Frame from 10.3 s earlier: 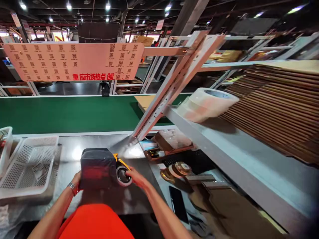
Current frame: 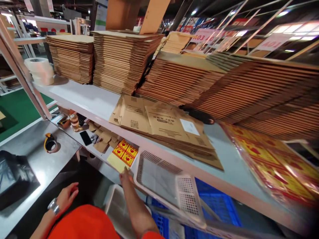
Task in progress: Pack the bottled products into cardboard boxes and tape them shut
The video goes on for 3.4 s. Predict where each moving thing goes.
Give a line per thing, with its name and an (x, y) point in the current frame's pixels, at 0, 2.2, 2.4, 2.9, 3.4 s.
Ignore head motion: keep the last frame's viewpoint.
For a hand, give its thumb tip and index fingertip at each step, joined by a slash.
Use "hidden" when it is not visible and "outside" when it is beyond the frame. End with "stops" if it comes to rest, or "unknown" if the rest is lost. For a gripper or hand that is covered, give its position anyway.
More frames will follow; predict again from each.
sheet of yellow and red fragile stickers: hidden (12, 200) (10, 194) (13, 186) (12, 188)
left hand: (79, 189)/(80, 185) (17, 213)/(20, 193) (13, 201)/(15, 182) (13, 189)/(15, 176) (10, 196)/(13, 183)

